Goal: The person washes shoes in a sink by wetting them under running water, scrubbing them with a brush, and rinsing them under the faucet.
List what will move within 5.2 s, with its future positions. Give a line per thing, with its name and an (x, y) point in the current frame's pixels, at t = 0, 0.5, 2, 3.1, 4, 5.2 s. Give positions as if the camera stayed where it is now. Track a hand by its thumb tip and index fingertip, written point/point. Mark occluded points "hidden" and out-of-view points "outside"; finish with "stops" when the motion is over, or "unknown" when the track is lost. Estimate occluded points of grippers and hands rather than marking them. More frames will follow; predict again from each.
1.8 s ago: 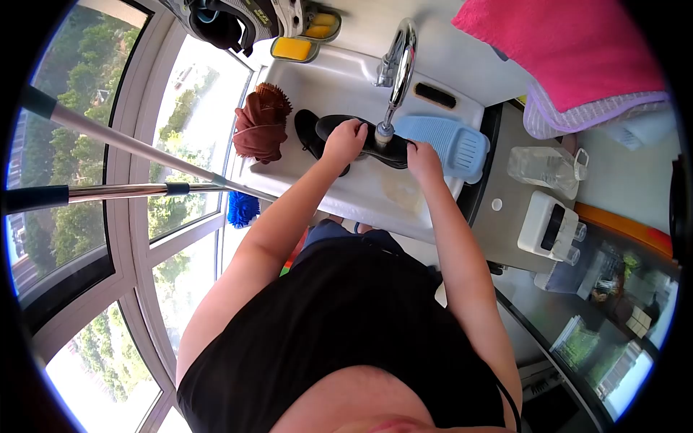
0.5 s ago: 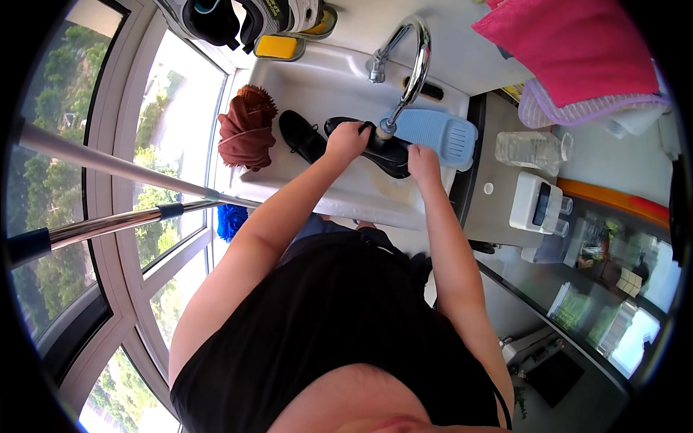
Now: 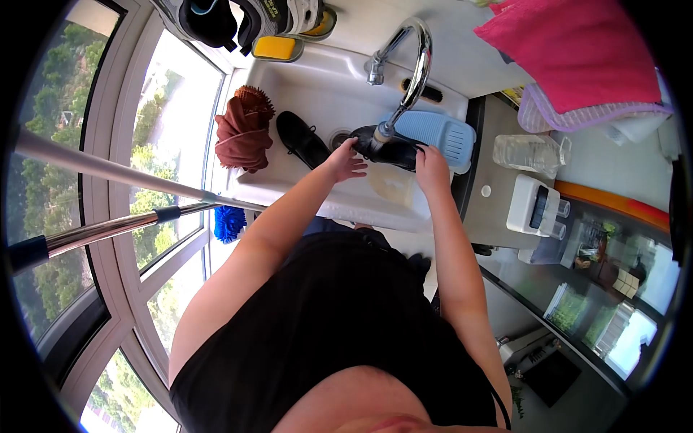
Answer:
black lace-up shoe: (388, 148) (376, 151) (362, 151) (364, 155) (385, 146) (403, 132)
left hand: (353, 138)/(362, 149) (365, 139)/(353, 135) (364, 127)/(356, 118) (359, 149)/(345, 136) (349, 166)/(350, 152) (368, 156)/(362, 134)
right hand: (419, 150)/(418, 146) (405, 151)/(405, 145) (374, 137)/(373, 142) (374, 134)/(372, 135) (392, 145)/(397, 148) (397, 139)/(403, 146)

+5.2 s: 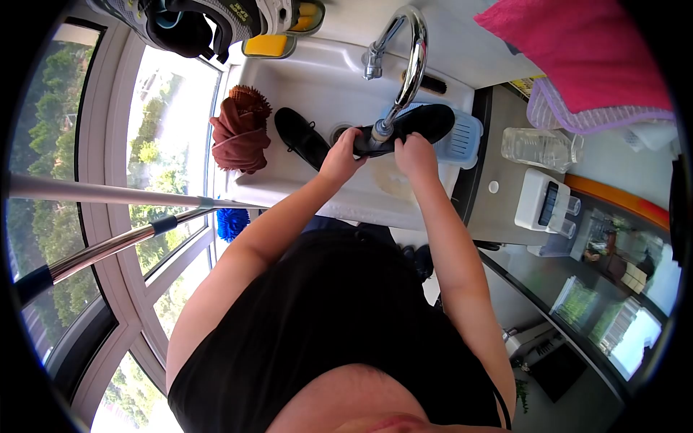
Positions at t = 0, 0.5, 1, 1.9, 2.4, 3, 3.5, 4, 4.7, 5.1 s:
black lace-up shoe: (403, 129) (398, 132) (371, 137) (356, 137) (359, 148) (411, 165) (433, 167) (407, 180) (381, 175) (385, 175)
black lace-up shoe: (303, 139) (303, 139) (303, 139) (303, 139) (303, 139) (303, 139) (303, 139) (303, 139) (321, 139) (346, 137)
left hand: (367, 154)/(360, 131) (360, 153)/(353, 116) (348, 154)/(350, 118) (341, 150)/(344, 115) (343, 160)/(348, 124) (383, 179)/(381, 162) (409, 187)/(412, 178) (380, 186)/(380, 169) (338, 171)/(326, 155) (335, 146)/(323, 147)
right hand: (397, 137)/(404, 143) (399, 140)/(403, 144) (392, 137)/(383, 141) (386, 131)/(380, 132) (386, 143)/(381, 143) (396, 151)/(403, 152) (395, 160)/(400, 160) (403, 168)/(410, 169) (388, 177)/(393, 178) (386, 171)/(394, 162)

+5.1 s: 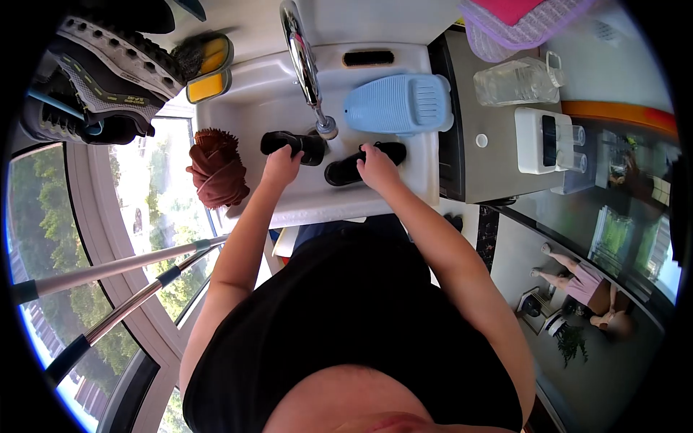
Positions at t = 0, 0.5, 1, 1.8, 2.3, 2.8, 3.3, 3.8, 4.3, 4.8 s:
black lace-up shoe: (293, 147) (308, 154) (274, 164) (292, 154) (287, 154) (297, 145) (295, 154) (298, 157) (287, 156) (284, 163)
left hand: (301, 153)/(291, 158) (332, 169)/(329, 164) (317, 158)/(323, 154) (318, 128)/(319, 126) (320, 139)/(319, 138) (326, 138)/(318, 136) (324, 160)/(325, 116) (323, 164)/(320, 129) (330, 156)/(325, 126) (320, 155)/(321, 146)
right hand: (361, 160)/(367, 149) (337, 183)/(339, 145) (336, 182)/(331, 151) (351, 178)/(351, 160) (315, 163)/(321, 157) (340, 146)/(345, 149) (342, 152)/(346, 150) (331, 133)/(334, 136) (323, 143)/(327, 132) (326, 158)/(331, 149)

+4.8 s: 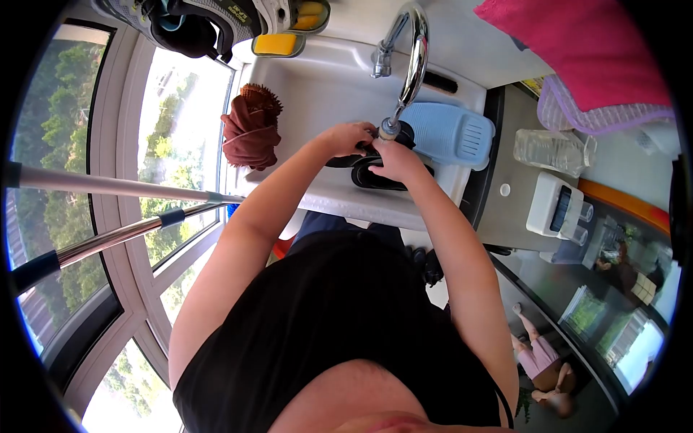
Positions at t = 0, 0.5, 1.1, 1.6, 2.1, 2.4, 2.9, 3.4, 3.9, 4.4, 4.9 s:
black lace-up shoe: (371, 146) (374, 144) (378, 153) (376, 147) (378, 146) (383, 149) (384, 147) (388, 141) (389, 150) (373, 145) (377, 150)
left hand: (363, 152)/(367, 144) (355, 146)/(372, 132) (357, 147)/(364, 140) (355, 148)/(360, 143) (351, 144)/(361, 126) (358, 163)/(370, 121) (377, 153)/(385, 121) (364, 143)/(359, 117) (373, 139)/(372, 116) (370, 128)/(370, 124) (373, 135)/(374, 128)
right hand: (369, 157)/(376, 150) (384, 153)/(386, 153) (403, 159)/(402, 161) (394, 170)/(394, 139) (388, 166)/(400, 139) (394, 168)/(406, 142) (393, 162)/(405, 139) (404, 158)/(415, 136) (396, 165)/(405, 145) (394, 154)/(396, 146) (394, 140)/(392, 139)

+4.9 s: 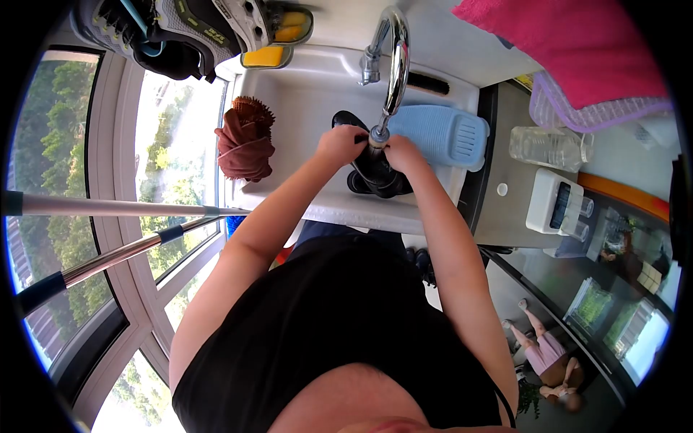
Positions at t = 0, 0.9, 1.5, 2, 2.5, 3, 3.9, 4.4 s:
black lace-up shoe: (369, 157) (369, 160) (364, 150) (369, 153) (368, 152) (367, 145) (368, 148) (373, 140)
left hand: (364, 143)/(365, 135) (363, 141)/(357, 146) (359, 159)/(342, 141) (369, 156)/(344, 135) (361, 140)/(353, 145) (367, 149)/(359, 156) (341, 123)/(365, 141) (357, 134)/(362, 140)
right hand: (386, 145)/(385, 145) (377, 141)/(377, 139) (378, 133)/(380, 135) (383, 140)/(381, 138) (381, 147)/(385, 140) (371, 176)/(370, 160) (370, 170)/(373, 167) (372, 160)/(372, 157)

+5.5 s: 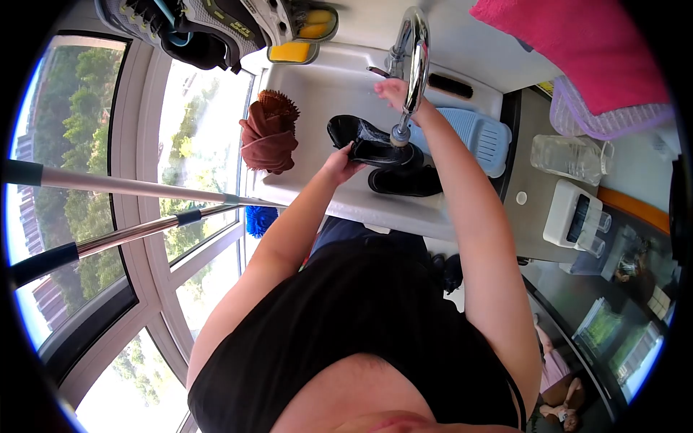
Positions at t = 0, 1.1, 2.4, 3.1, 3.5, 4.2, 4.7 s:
black lace-up shoe: (374, 145) (363, 135) (355, 140) (342, 136) (337, 129) (335, 121) (342, 128)
left hand: (352, 143)/(363, 145) (330, 120)/(345, 111) (362, 153)/(359, 155) (355, 147)/(353, 132) (350, 141)/(344, 147) (338, 137)/(322, 138) (376, 169)/(366, 151)
right hand: (379, 86)/(376, 87) (394, 135)/(379, 129) (378, 159)/(380, 151) (360, 144)/(363, 154) (357, 141)/(362, 157) (406, 181)/(420, 168) (404, 178)/(410, 181)

